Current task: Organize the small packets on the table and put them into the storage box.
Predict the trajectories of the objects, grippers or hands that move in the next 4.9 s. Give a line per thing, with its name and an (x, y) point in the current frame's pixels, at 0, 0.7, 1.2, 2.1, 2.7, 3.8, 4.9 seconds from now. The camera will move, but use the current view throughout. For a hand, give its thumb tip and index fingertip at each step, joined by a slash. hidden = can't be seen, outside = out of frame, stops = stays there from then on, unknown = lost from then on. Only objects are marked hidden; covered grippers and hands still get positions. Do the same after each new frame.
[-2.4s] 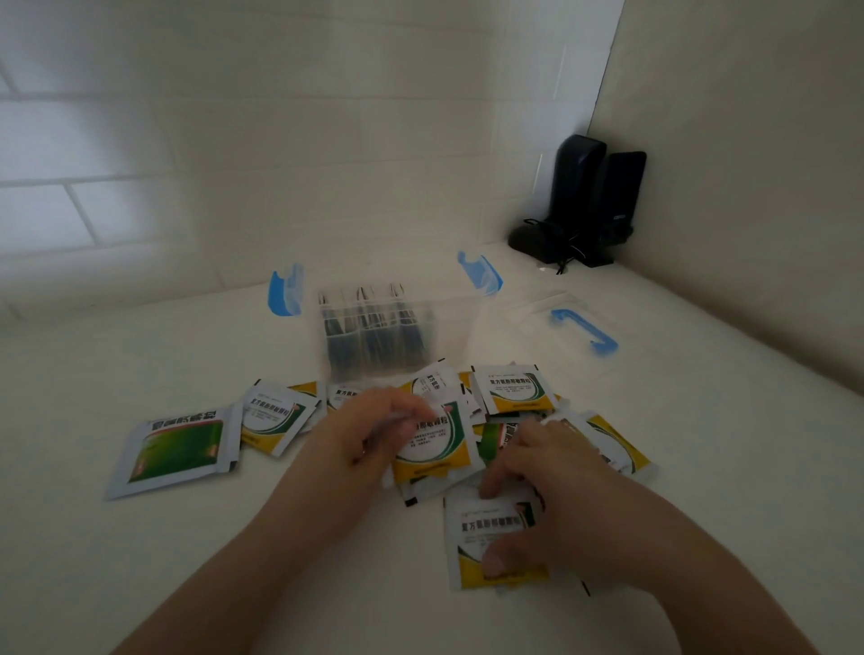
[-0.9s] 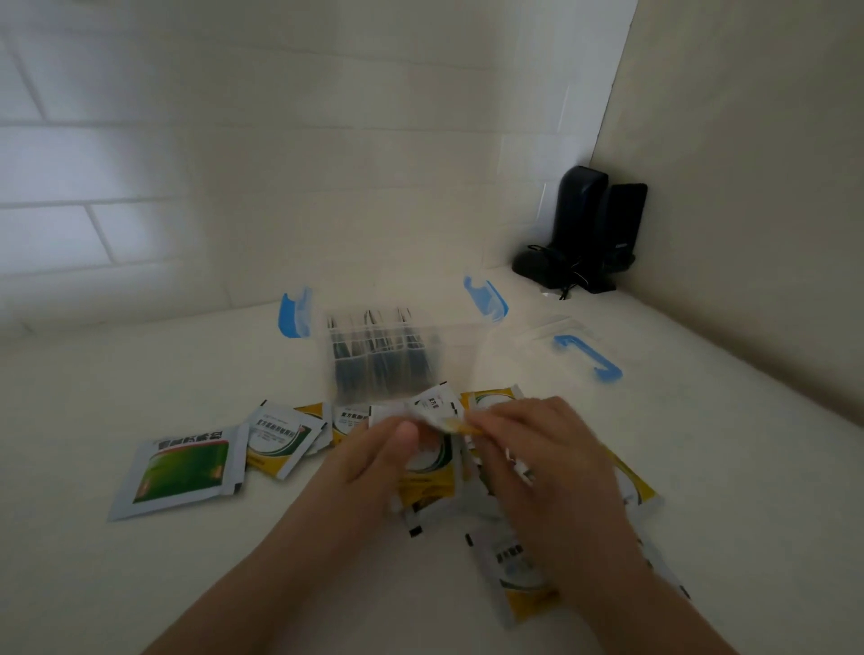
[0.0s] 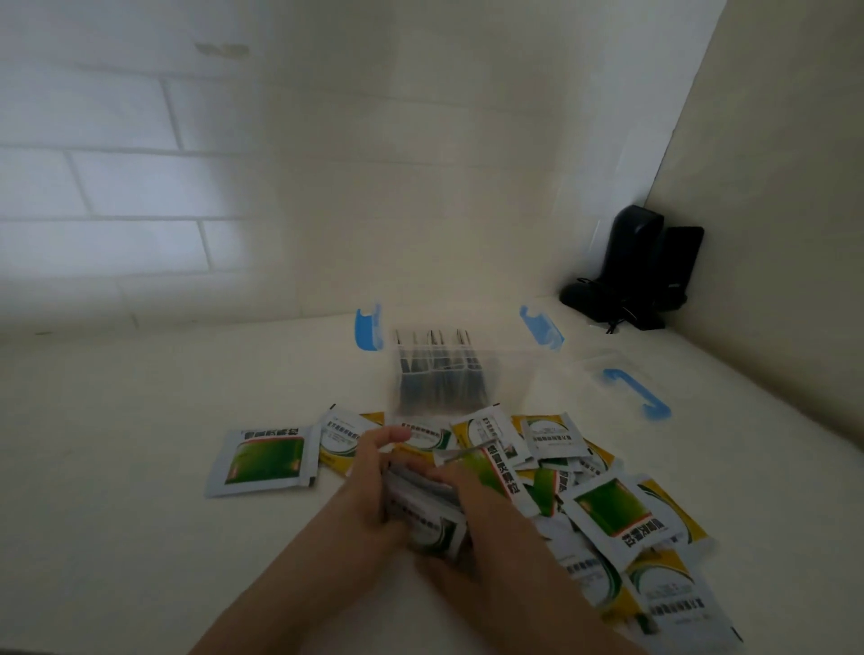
yellow and white packet stack: (424, 511) (528, 272) (507, 318) (500, 334) hidden hidden hidden
green and white packet: (494, 477) (494, 477) (494, 477) (494, 477) (494, 477) (483, 490) (428, 309)
green and white packet: (616, 512) (616, 512) (616, 512) (616, 512) (616, 512) (511, 502) (431, 304)
left hand: (413, 505)/(423, 437) (509, 265)/(520, 250) (497, 312)/(508, 302) (476, 304)/(507, 301) (477, 430)/(487, 417) (507, 432)/(533, 448) (410, 292)/(425, 287)
right hand: (390, 548)/(401, 483) (532, 261)/(530, 259) (503, 316)/(507, 301) (506, 343)/(496, 314) (571, 455)/(563, 447) (487, 518)/(519, 432) (427, 317)/(430, 301)

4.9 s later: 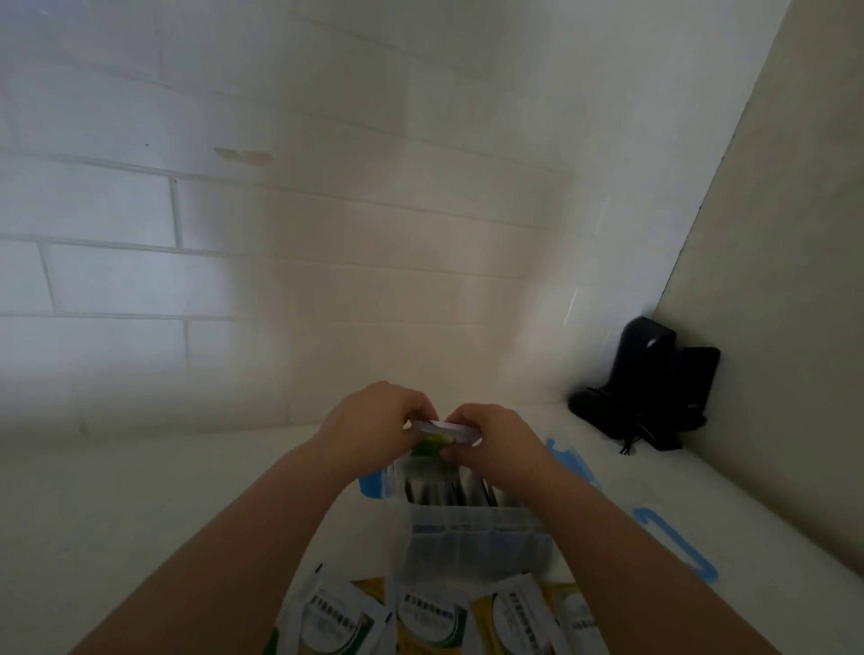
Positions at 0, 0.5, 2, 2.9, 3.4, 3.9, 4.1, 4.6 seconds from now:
green and white packet: (445, 435) (428, 462) hidden hidden hidden hidden hidden hidden
green and white packet: outside outside outside outside outside (615, 602) (558, 407) (504, 458)
green and white packet: outside outside outside outside outside (603, 592) (552, 405) (499, 457)
left hand: (422, 419)/(438, 411) (305, 510)/(325, 518) (478, 638)/(490, 607) outside outside (616, 640)/(626, 612) (547, 428)/(545, 396) (495, 424)/(499, 385)
right hand: (439, 447)/(441, 425) (490, 444)/(480, 445) outside outside outside (612, 652)/(626, 590) (562, 434)/(561, 395) (505, 433)/(524, 386)

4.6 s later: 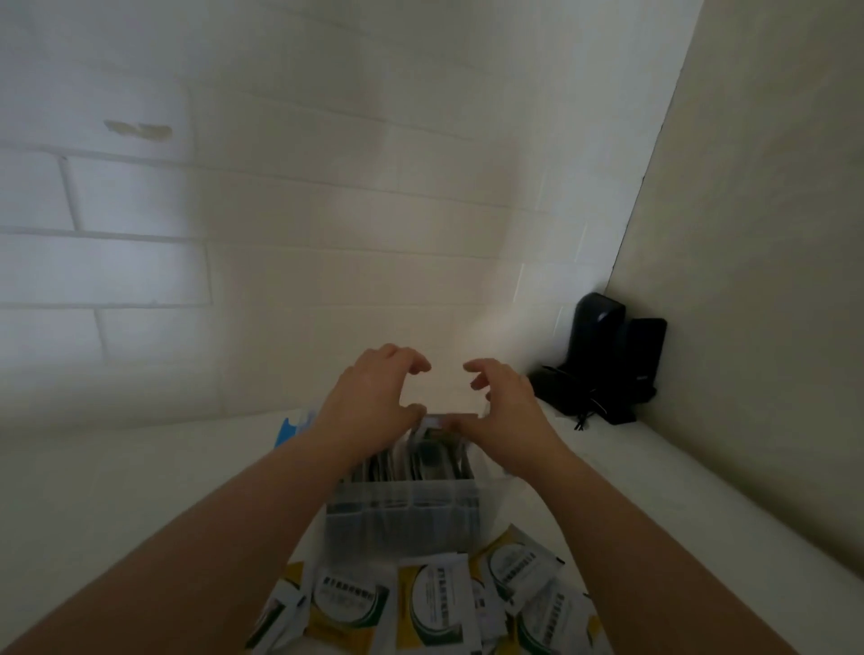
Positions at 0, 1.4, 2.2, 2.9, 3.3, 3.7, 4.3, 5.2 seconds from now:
yellow and white packet stack: (437, 604) outside outside outside (440, 642) (414, 611) (417, 613) (442, 633)
yellow and white packet: hidden hidden hidden hidden hidden (485, 651) outside outside
left hand: (426, 400)/(431, 361) outside/(457, 589) outside (454, 610)/(490, 580) (423, 586)/(442, 574) (398, 564)/(411, 559) (394, 564)/(406, 560) (427, 581)/(445, 586)
right hand: (439, 409)/(459, 361) (494, 652)/(480, 586) (557, 640)/(552, 578) (519, 639)/outside outside/(442, 651) outside/(466, 647) outside/(485, 593) (514, 646)/outside

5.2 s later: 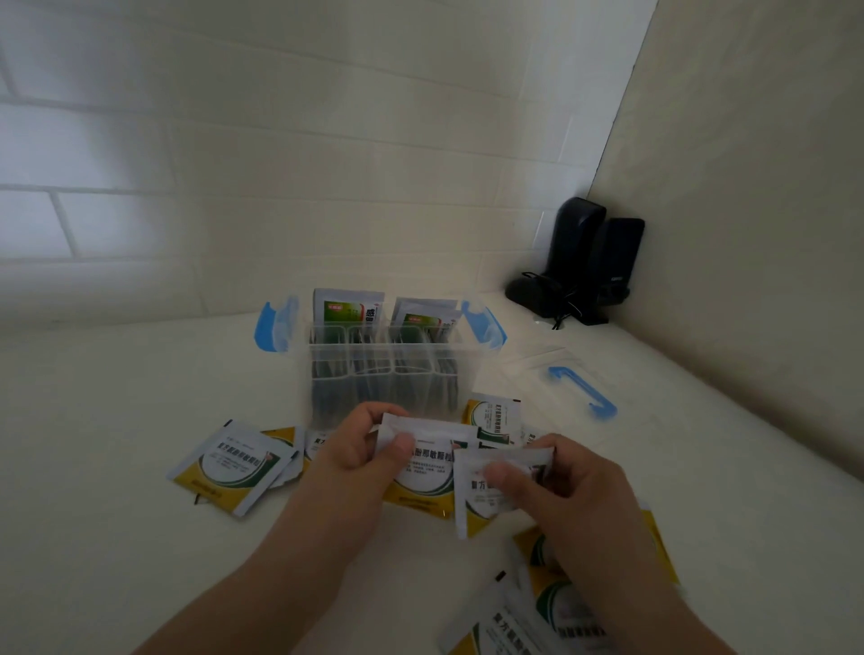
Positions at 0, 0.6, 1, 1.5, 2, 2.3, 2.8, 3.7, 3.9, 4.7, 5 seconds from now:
yellow and white packet stack: (423, 465) (462, 487) (453, 489) (441, 433) (398, 252) (371, 294) (353, 312) (339, 315) (356, 323) hidden hidden
yellow and white packet: (499, 488) (466, 488) hidden hidden hidden hidden hidden hidden hidden hidden hidden
yellow and white packet: (232, 466) (232, 466) (232, 466) (232, 466) (232, 466) (232, 466) (232, 466) (232, 466) (232, 466) (262, 474) (341, 505)
yellow and white packet: (283, 452) (283, 452) (283, 452) (283, 452) (283, 452) (283, 452) (283, 452) (283, 452) (283, 452) (282, 454) (369, 507)
left hand: (409, 428)/(424, 425) (479, 474)/(482, 459) (450, 471)/(455, 431) (424, 418)/(443, 408) (325, 294)/(358, 291) (338, 323)/(356, 352) (315, 312)/(320, 351) (321, 309)/(303, 352) (323, 310)/(313, 338) (276, 455)/(273, 394) (364, 496)/(382, 439)
right hand: (485, 465)/(496, 473) (477, 451)/(483, 462) (439, 508)/(443, 453) (422, 492)/(453, 412) (387, 251)/(391, 253) (366, 287)/(369, 289) (349, 323)/(362, 322) (315, 305)/(334, 327) (330, 345)/(337, 348) (404, 500)/(392, 505) (424, 485)/(418, 468)

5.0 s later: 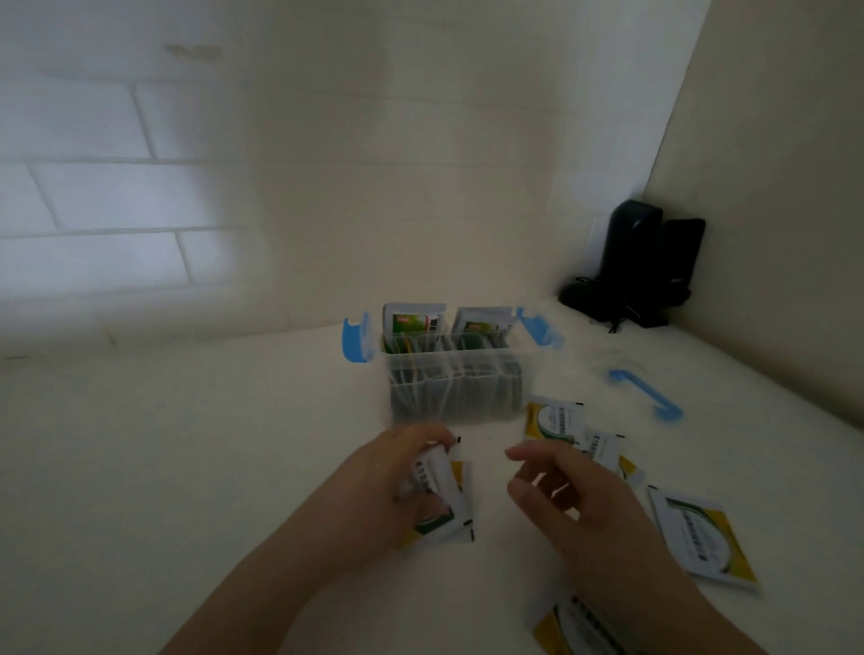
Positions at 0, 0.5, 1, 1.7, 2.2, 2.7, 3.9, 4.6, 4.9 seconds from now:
yellow and white packet: (432, 494) (457, 472) (471, 504) (478, 495) (495, 485) (485, 493) (484, 478) (484, 497) (477, 423)
yellow and white packet: (456, 497) (525, 484) (535, 514) (483, 495) hidden hidden hidden hidden hidden
yellow and white packet: (415, 450) (415, 450) (415, 450) (415, 450) (424, 456) (453, 533) (447, 449) (485, 492) hidden
left hand: (450, 488)/(464, 437) (445, 453)/(452, 410) (475, 455)/(495, 473) (479, 499)/(489, 431) (412, 433)/(406, 417) (441, 478)/(437, 471) (440, 432)/(454, 422) (476, 471)/(472, 481) (462, 415)/(467, 412)
right hand: (505, 478)/(501, 463) (531, 458)/(513, 456) (520, 471)/(509, 453) (495, 483)/(505, 441) (511, 480)/(509, 455) (502, 485)/(499, 464) (499, 475)/(510, 458) (485, 492)/(493, 487) (482, 484)/(496, 424)

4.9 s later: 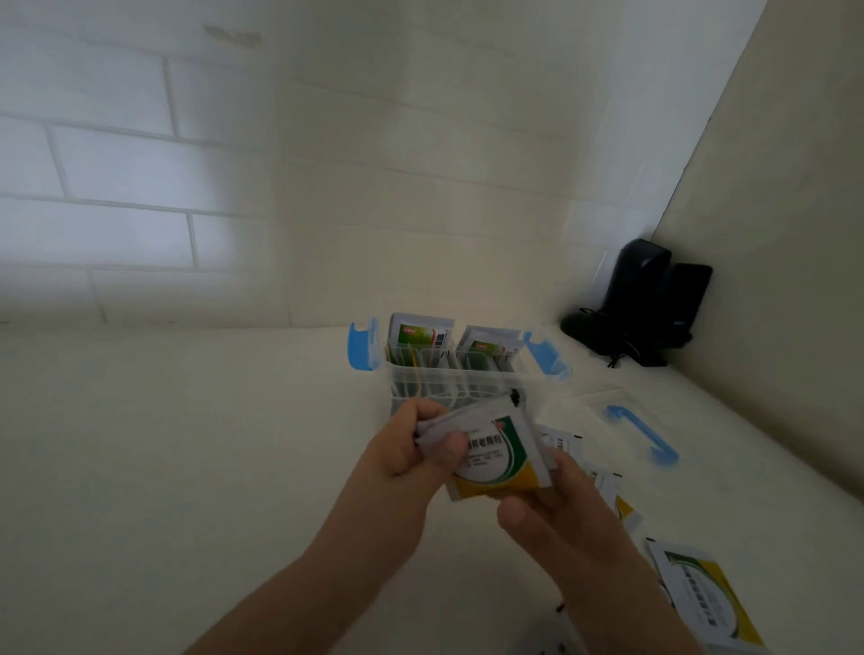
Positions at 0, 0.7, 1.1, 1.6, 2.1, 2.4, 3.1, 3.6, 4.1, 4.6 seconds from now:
yellow and white packet: (486, 448) (480, 319) (476, 327) (443, 341) hidden hidden hidden hidden hidden hidden
yellow and white packet: hidden hidden hidden hidden hidden hidden outside (521, 554) (531, 547) (530, 540)
yellow and white packet: (706, 598) (706, 598) (706, 598) (706, 598) (706, 598) (706, 598) (706, 598) outside (644, 555) (557, 527)
left hand: (468, 436)/(471, 433) (445, 348)/(471, 362) (438, 350)/(414, 369) (439, 340)/(411, 366) (435, 336)/(415, 363) (436, 336)/(421, 363) outside/(617, 642) (526, 532)/(566, 535) (545, 516)/(576, 522) (540, 513)/(550, 503)
right hand: (484, 512)/(499, 449) (475, 305)/(475, 311) (468, 316)/(473, 324) (435, 356)/(455, 368) (435, 365)/(440, 361) (437, 347)/(442, 349) (632, 535)/(626, 534) outside/(607, 567) (662, 539)/(685, 534) (638, 542)/(653, 537)

